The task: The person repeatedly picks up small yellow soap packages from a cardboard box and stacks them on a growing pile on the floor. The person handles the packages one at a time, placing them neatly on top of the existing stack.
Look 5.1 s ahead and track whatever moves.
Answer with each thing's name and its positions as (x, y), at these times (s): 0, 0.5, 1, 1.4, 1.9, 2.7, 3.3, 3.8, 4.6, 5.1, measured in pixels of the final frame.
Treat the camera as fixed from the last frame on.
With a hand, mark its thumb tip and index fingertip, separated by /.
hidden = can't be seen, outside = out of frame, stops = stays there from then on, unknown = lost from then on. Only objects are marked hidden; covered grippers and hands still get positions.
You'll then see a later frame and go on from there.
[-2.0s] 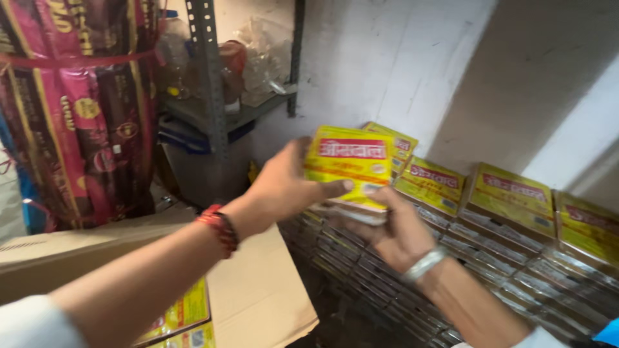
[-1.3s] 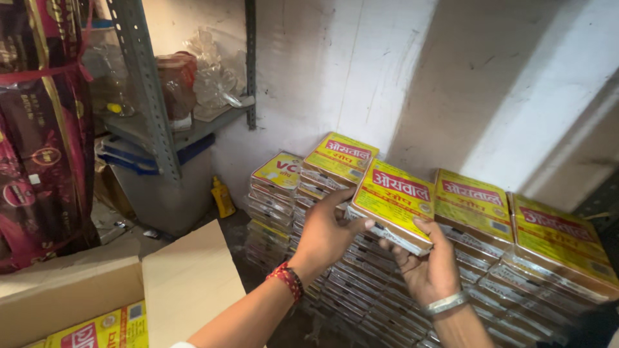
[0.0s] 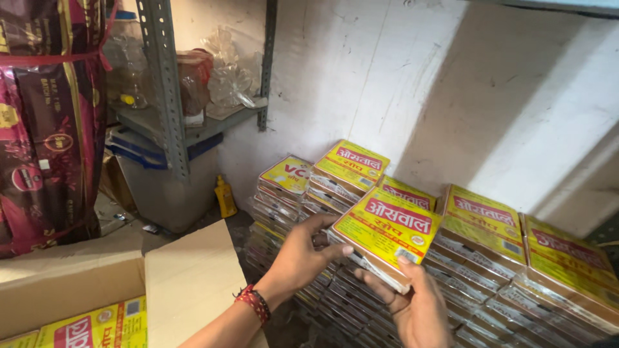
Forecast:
yellow soap package: (387, 230) (398, 215) (395, 196) stops
yellow soap package: (95, 329) (95, 329) (95, 329) (95, 329) (95, 329) (95, 329) (95, 329) (95, 329) outside outside
left hand: (350, 249)/(343, 225) (368, 238)/(365, 211) (350, 191)/(303, 161) (343, 201)/(324, 166) (351, 212)/(311, 162) (373, 248)/(395, 202) (51, 326)/(53, 288) outside/(68, 327) outside/(85, 303) outside/(85, 278)
right hand: (406, 258)/(384, 249) (424, 245)/(409, 238) (408, 242)/(443, 220) (408, 227)/(425, 204) (411, 228)/(427, 205) (383, 241)/(407, 208) (134, 293)/(127, 273) (100, 335)/(95, 306) (84, 303)/(72, 280) (39, 285)/(55, 258)

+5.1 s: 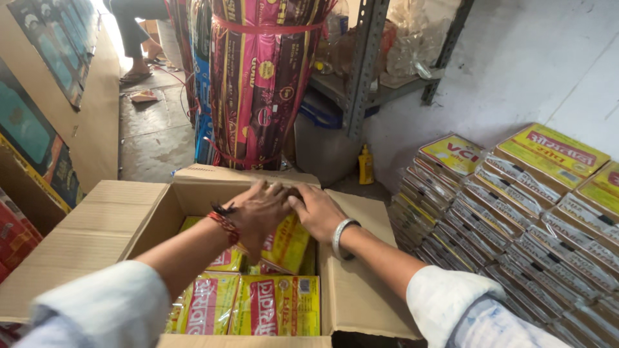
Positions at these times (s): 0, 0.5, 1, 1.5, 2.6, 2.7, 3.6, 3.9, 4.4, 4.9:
yellow soap package: (282, 242) (297, 186) (436, 148) (565, 153) outside outside outside outside stops
left hand: (252, 266)/(294, 200) (271, 226)/(332, 160) (407, 197)/(391, 130) (528, 164)/(506, 125) outside outside outside outside (357, 193)/(358, 172) (252, 338)/(274, 268)
right hand: (279, 195)/(284, 180) (304, 172)/(305, 173) (480, 146)/(453, 153) (605, 160)/(582, 164) outside outside outside outside (382, 179)/(371, 163) (283, 269)/(274, 246)

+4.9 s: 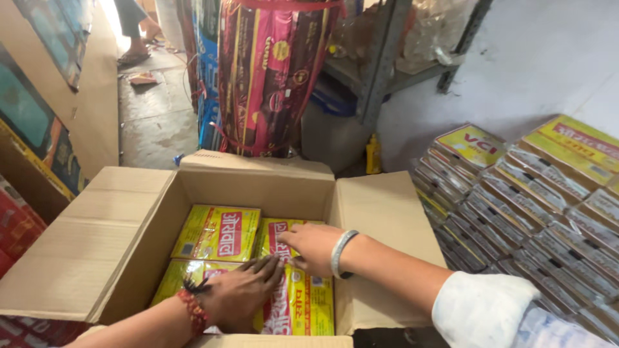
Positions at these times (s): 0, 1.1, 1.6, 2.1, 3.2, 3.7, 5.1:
yellow soap package: (295, 302) (298, 297) (285, 255) (384, 168) outside outside outside
left hand: (261, 333)/(282, 262) (268, 302)/(287, 269) (258, 259)/(289, 214) (315, 184)/(345, 81) outside outside (401, 180)/(407, 153)
right hand: (292, 264)/(282, 240) (293, 274)/(281, 253) (282, 235)/(284, 206) (415, 165)/(394, 183) outside outside (465, 162)/(456, 138)

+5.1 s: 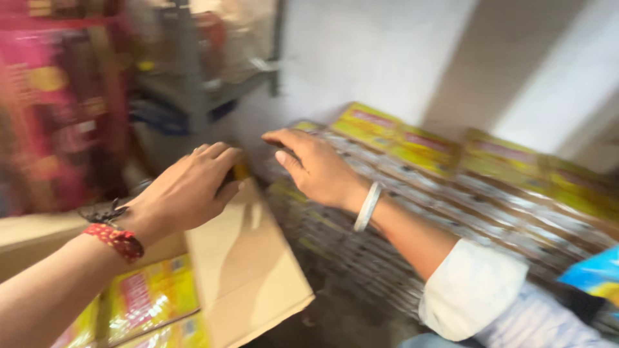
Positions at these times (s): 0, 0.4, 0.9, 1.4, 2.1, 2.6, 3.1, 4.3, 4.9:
yellow soap package: (73, 329) (73, 329) (73, 329) (73, 329) (25, 329) (29, 335) (45, 331) (171, 203) (429, 131)
left hand: (235, 188)/(235, 160) outside/(98, 293) outside outside (55, 324)/(7, 335) (48, 323)/outside (48, 289)/(41, 306) (135, 165)/(131, 173) (418, 133)/(396, 121)
right hand: (278, 158)/(268, 138) (169, 287)/(157, 269) (150, 320)/(159, 295) (140, 312)/(136, 288) (72, 313)/(98, 287) (76, 308)/(116, 287) (85, 302)/(105, 292) (193, 183)/(180, 196) (449, 125)/(477, 123)

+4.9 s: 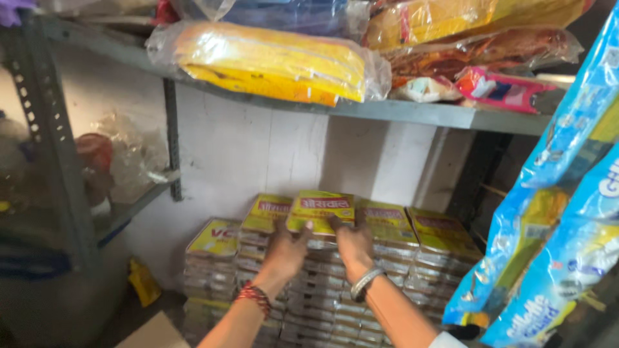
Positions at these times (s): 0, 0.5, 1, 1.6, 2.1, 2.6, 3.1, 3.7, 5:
left hand: (311, 224)/(292, 215) (301, 243)/(302, 215) (300, 238)/(311, 212) (299, 239)/(234, 226) (273, 221)/(255, 218) (279, 242)/(242, 216) (142, 304)/(115, 274) outside outside
right hand: (332, 213)/(352, 204) (325, 254)/(342, 213) (326, 244)/(348, 214) (326, 248)/(349, 222) (324, 248)/(348, 222) (324, 246)/(349, 223) (261, 254)/(286, 217) outside outside

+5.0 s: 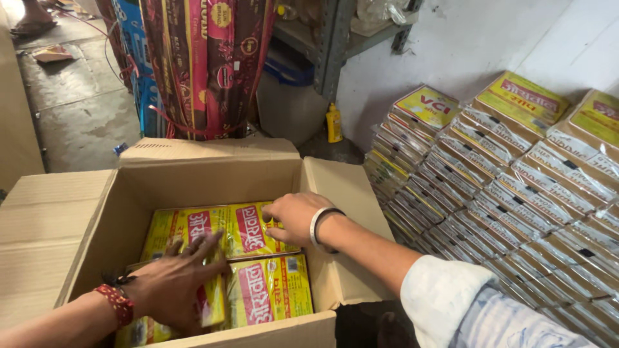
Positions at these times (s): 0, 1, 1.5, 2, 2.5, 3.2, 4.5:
yellow soap package: (179, 295) (273, 164) (424, 81) (539, 86) (553, 81) stops
left hand: (198, 336)/(227, 266) (249, 134)/(216, 134) (412, 123)/(385, 67) (527, 87)/(510, 58) (530, 90)/(512, 58) (514, 103)/(495, 66) (407, 117)/(414, 102)
right hand: (269, 234)/(269, 219) (304, 170)/(299, 153) (453, 100)/(435, 95) (566, 95)/(545, 94) (556, 98)/(604, 87) (540, 120)/(582, 103) (442, 103)/(444, 100)

